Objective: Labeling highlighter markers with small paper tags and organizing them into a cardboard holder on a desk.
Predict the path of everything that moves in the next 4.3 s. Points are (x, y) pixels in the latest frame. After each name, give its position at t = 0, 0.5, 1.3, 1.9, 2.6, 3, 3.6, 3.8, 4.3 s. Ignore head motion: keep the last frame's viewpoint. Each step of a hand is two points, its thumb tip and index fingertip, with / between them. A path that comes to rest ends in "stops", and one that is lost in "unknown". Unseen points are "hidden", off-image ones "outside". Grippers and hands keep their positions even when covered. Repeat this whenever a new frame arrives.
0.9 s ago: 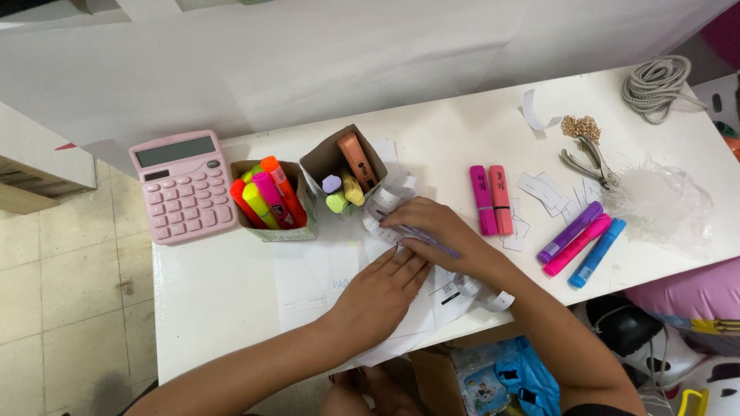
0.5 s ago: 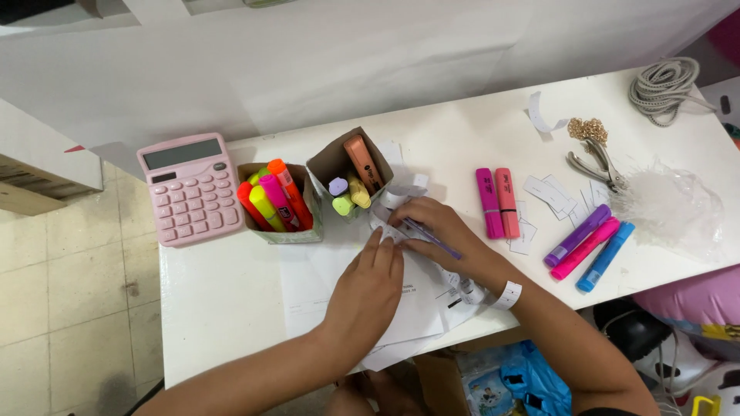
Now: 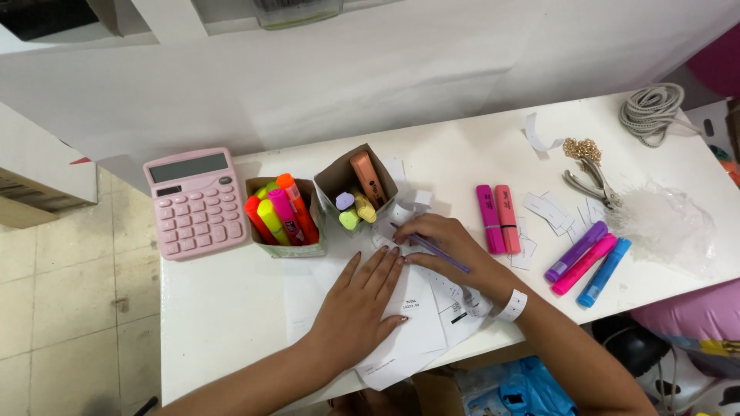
purple ballpoint pen: (431, 247) (417, 239) (419, 232) stops
right hand: (401, 257)/(395, 240) (391, 247)/(386, 248) (398, 253)/(398, 259) (401, 256)/(397, 262) (399, 254)/(397, 260) (399, 253)/(399, 260) stops

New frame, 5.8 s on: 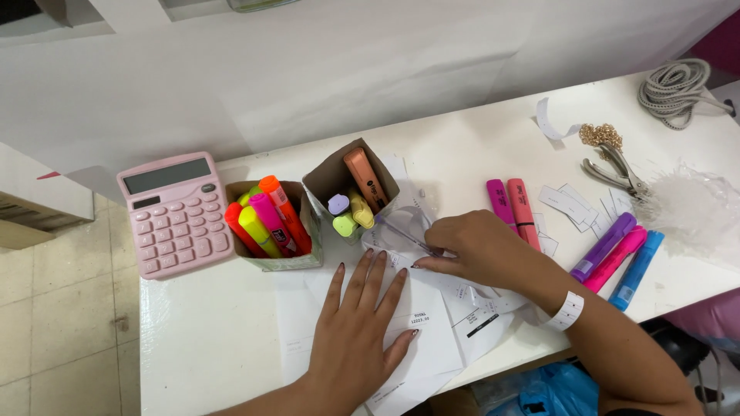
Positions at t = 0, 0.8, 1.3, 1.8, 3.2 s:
purple ballpoint pen: (412, 239) (471, 205) stops
long white paper label strip: (409, 266) (416, 274) (414, 280) (403, 268) (394, 267)
left hand: (416, 328)/(403, 269) (413, 324)/(401, 276) (400, 310)/(392, 272) (379, 285)/(379, 265) (382, 271)/(390, 275)
right hand: (416, 263)/(447, 256) (411, 255)/(411, 251) (402, 274)/(401, 258) (395, 278)/(395, 262) (397, 277)/(400, 278)

